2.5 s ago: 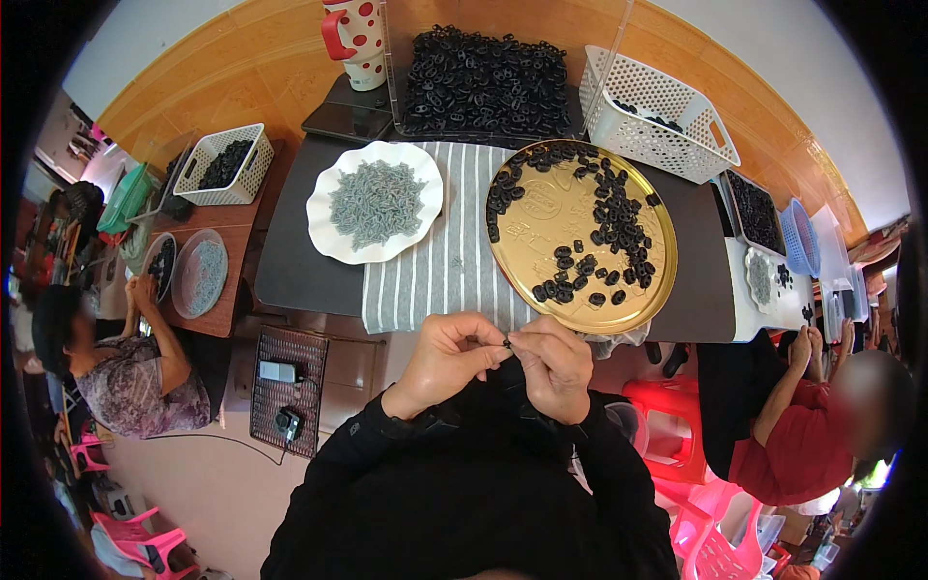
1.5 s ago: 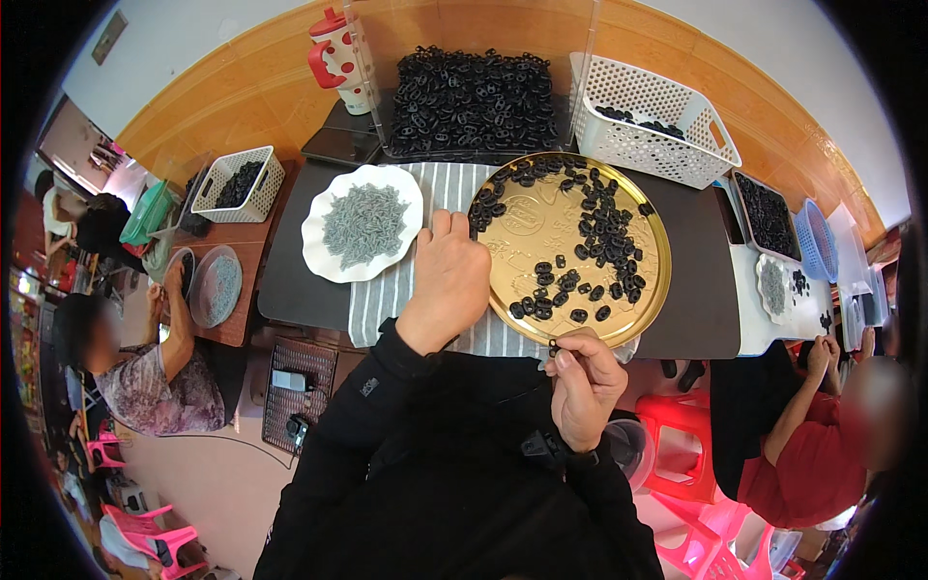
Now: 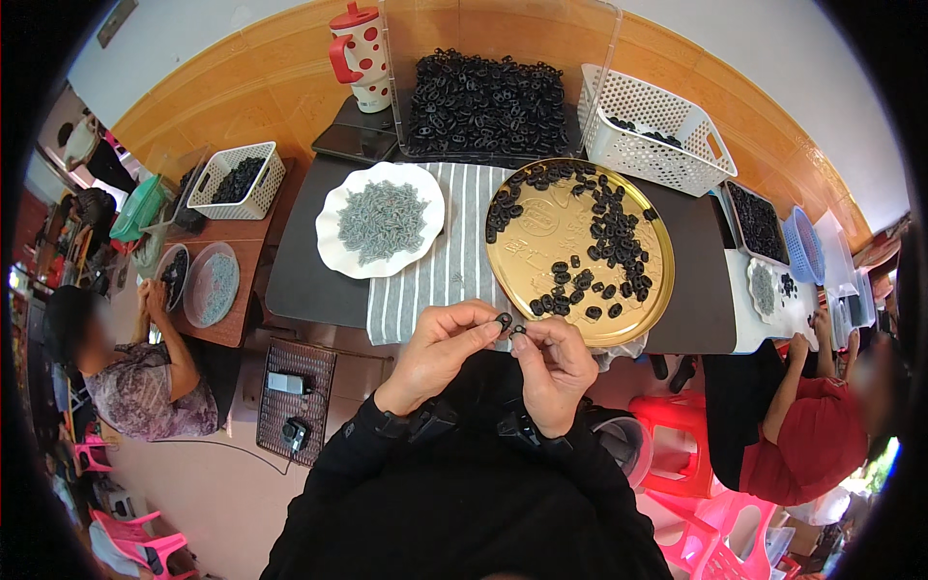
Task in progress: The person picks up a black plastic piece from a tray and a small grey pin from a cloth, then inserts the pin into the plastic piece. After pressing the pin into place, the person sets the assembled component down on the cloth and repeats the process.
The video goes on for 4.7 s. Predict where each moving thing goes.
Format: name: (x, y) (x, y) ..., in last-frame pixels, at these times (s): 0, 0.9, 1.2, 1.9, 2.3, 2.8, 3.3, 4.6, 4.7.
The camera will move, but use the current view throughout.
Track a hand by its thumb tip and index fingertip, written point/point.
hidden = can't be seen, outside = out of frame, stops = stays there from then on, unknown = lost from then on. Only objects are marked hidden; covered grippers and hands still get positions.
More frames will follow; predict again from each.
small black plastic insert: (518, 331) (513, 334) (510, 332) (501, 337) (498, 339) (496, 346) (498, 347) (494, 351) (492, 352)
black oval plastic ring: (503, 320) (505, 328) (506, 327) (498, 334) (496, 337) (494, 345) stops
left hand: (494, 328)/(508, 330) (500, 344)/(506, 315) (507, 351)/(509, 315) (496, 350)/(502, 322) (493, 355)/(502, 327) (499, 364)/(499, 334) stops
right hand: (521, 337)/(529, 325) (514, 340)/(520, 327) (517, 339)/(523, 328) (514, 341)/(514, 332) (508, 342)/(521, 325) (508, 348)/(522, 334) (507, 348)/(522, 336) (504, 355)/(508, 349) (505, 355)/(507, 350)

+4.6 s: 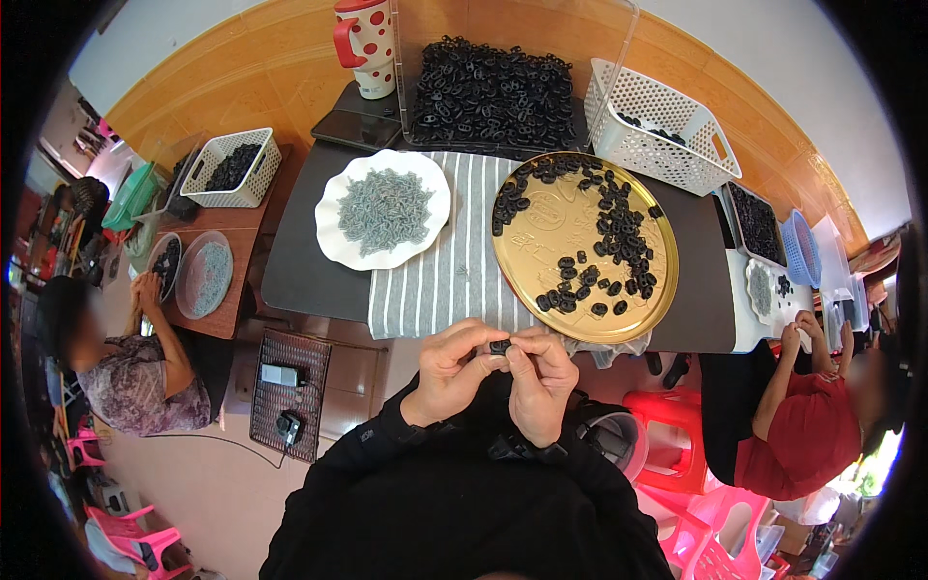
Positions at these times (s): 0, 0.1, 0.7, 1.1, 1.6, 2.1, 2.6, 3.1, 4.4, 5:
small black plastic insert: hidden hidden hidden hidden hidden hidden hidden hidden (541, 314) (513, 311)
left hand: (501, 359)/(505, 334) (502, 359)/(504, 334) (504, 358)/(510, 327) (491, 352)/(498, 320) (481, 343)/(489, 322) (483, 340)/(490, 319) (462, 319)/(463, 303) (458, 286)/(467, 273) (492, 309)/(501, 301) (498, 315)/(505, 306)
right hand: (510, 351)/(514, 345) (511, 350)/(514, 346) (515, 344)/(519, 333) (607, 247)/(605, 244) (588, 253)/(583, 244) (566, 272)/(568, 258) (571, 291)/(569, 283) (578, 288)/(580, 280) (546, 324)/(547, 315) (522, 321)/(520, 309)

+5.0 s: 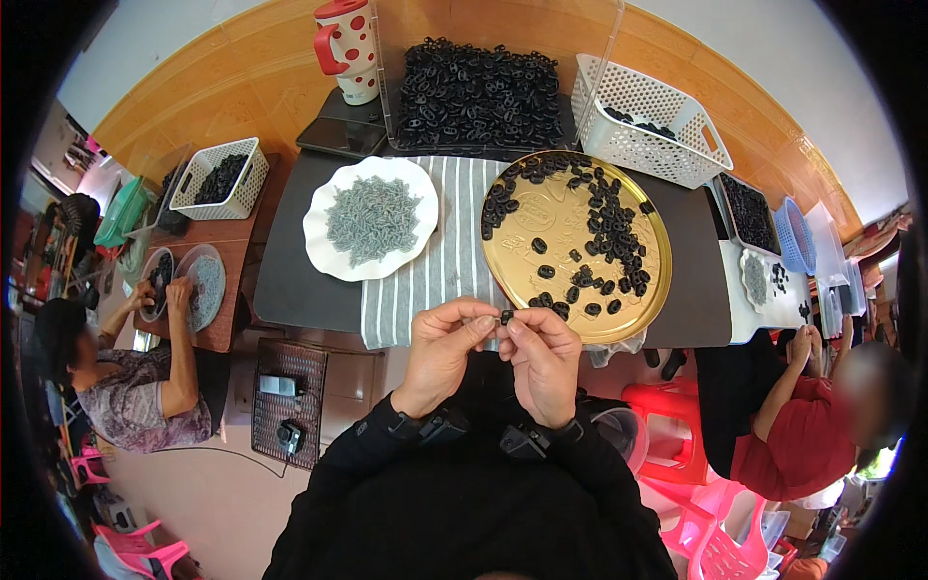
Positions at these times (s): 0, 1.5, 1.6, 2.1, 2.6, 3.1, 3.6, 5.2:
small black plastic insert: (506, 316) (504, 326) (507, 325) (505, 327) (500, 338) (494, 321) (488, 316) (498, 326)
black oval plastic ring: (545, 271) (545, 271) (545, 271) (545, 271) (545, 271) (545, 271) (545, 272) (500, 322)
left hand: (491, 321)/(498, 311) (492, 328)/(498, 325) (495, 327)/(501, 323) (493, 329)/(499, 327) (490, 334)/(499, 310) (482, 320)/(494, 313) (481, 318)/(483, 298) (493, 337)/(495, 309)
right hand: (516, 325)/(513, 314) (507, 336)/(508, 339) (511, 335)/(511, 337) (507, 335)/(510, 338) (512, 346)/(515, 342) (546, 330)/(544, 319) (557, 277)/(561, 274) (508, 331)/(506, 318)

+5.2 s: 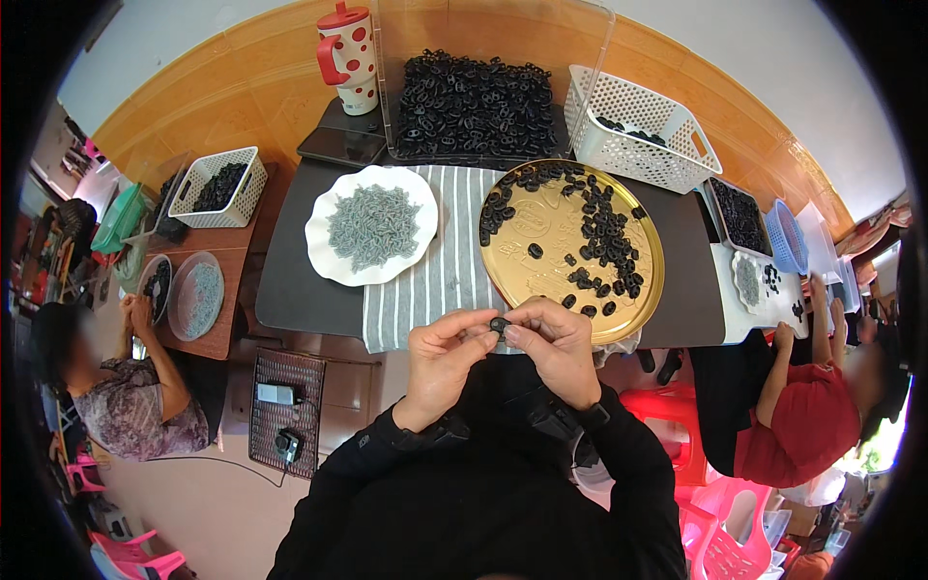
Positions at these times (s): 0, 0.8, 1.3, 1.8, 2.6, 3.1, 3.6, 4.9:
small black plastic insert: (497, 328) (502, 337) (504, 341) (504, 351) (649, 98) hidden hidden hidden
black oval plastic ring: (499, 323) (503, 334) (505, 338) (505, 349) (650, 98) hidden hidden hidden
black oval plastic ring: hidden hidden hidden hidden hidden (569, 192) (536, 260) (538, 266)
left hand: (492, 339)/(494, 312) (494, 349)/(497, 319) (496, 351)/(498, 326) (501, 359)/(502, 338) (487, 341)/(492, 317) (481, 341)/(489, 322) (452, 309)/(462, 288) (472, 305)/(472, 301)
right hand: (507, 332)/(505, 320) (506, 350)/(509, 328) (506, 352)/(511, 331) (506, 356)/(517, 343) (669, 134)/(666, 122) (584, 195)/(573, 183) (542, 268)/(552, 256) (608, 253)/(604, 245)

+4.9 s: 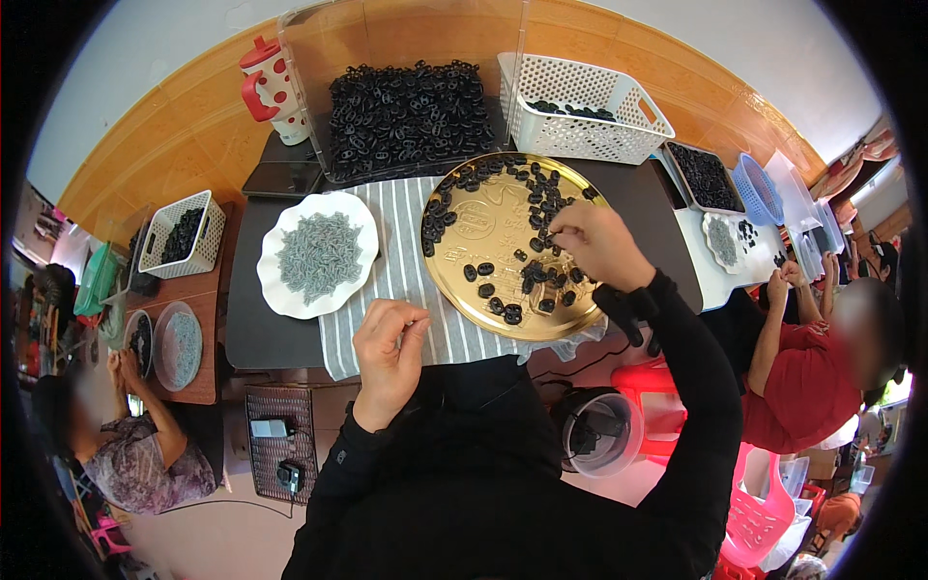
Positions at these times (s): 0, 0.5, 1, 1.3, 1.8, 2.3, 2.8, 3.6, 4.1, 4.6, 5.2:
black oval plastic ring: (470, 271) (470, 271) (470, 271) (470, 271) (470, 271) (470, 271) (470, 271) (472, 273) (473, 309) (437, 307) (421, 307)
small black plastic insert: hidden hidden hidden hidden (458, 337) (457, 344) (464, 350) (515, 324) (502, 333) (473, 339) (465, 344)
left hand: (424, 319)/(423, 316) (431, 321)/(432, 314) (433, 325)/(433, 317) (439, 332)/(440, 317) (448, 348)/(447, 320) (452, 355)/(452, 326) (460, 363)/(462, 328) (462, 280)/(470, 263) (463, 312)/(472, 306) (436, 315)/(439, 313) (454, 341)/(458, 345)
right hand: (560, 242)/(556, 234) (547, 266)/(545, 260) (535, 283)/(536, 272) (538, 276)/(541, 261) (472, 339)/(458, 327) (476, 348)/(461, 335) (479, 353)/(468, 344) (515, 336)/(519, 315) (496, 343)/(506, 320) (469, 347)/(476, 330) (465, 353)/(468, 334)

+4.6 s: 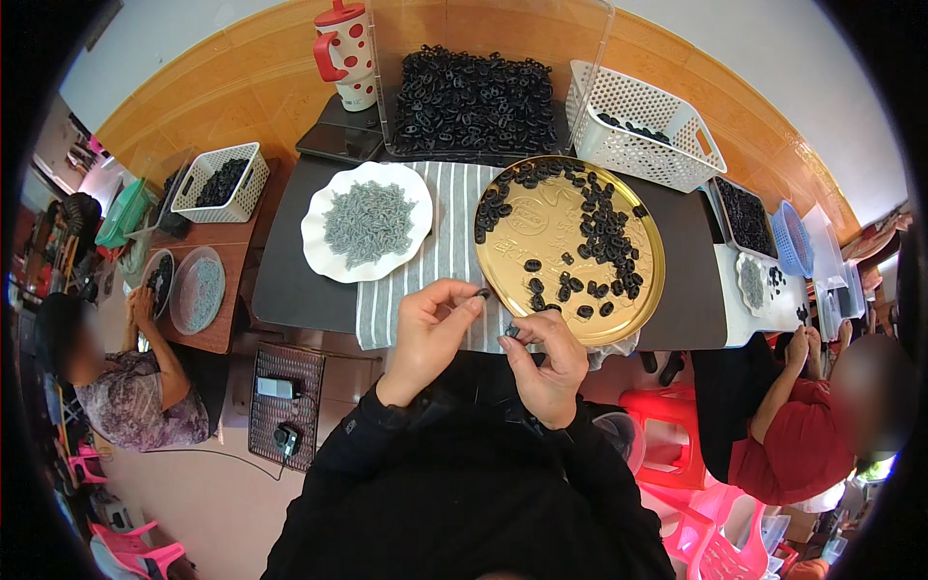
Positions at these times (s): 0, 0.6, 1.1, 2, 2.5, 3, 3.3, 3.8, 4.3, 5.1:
black oval plastic ring: (483, 293) (466, 290) (466, 290) (466, 290) (466, 290) (466, 290) (471, 290) (487, 304) (492, 310) (496, 319)
left hand: (479, 301)/(481, 300) (493, 330)/(496, 334) (494, 339)/(500, 338) (492, 327)/(502, 317) (497, 333)/(503, 335) (458, 299)/(461, 279) (462, 297)/(467, 278) (474, 310)/(483, 293) (478, 318)/(486, 299) (488, 333)/(494, 309)

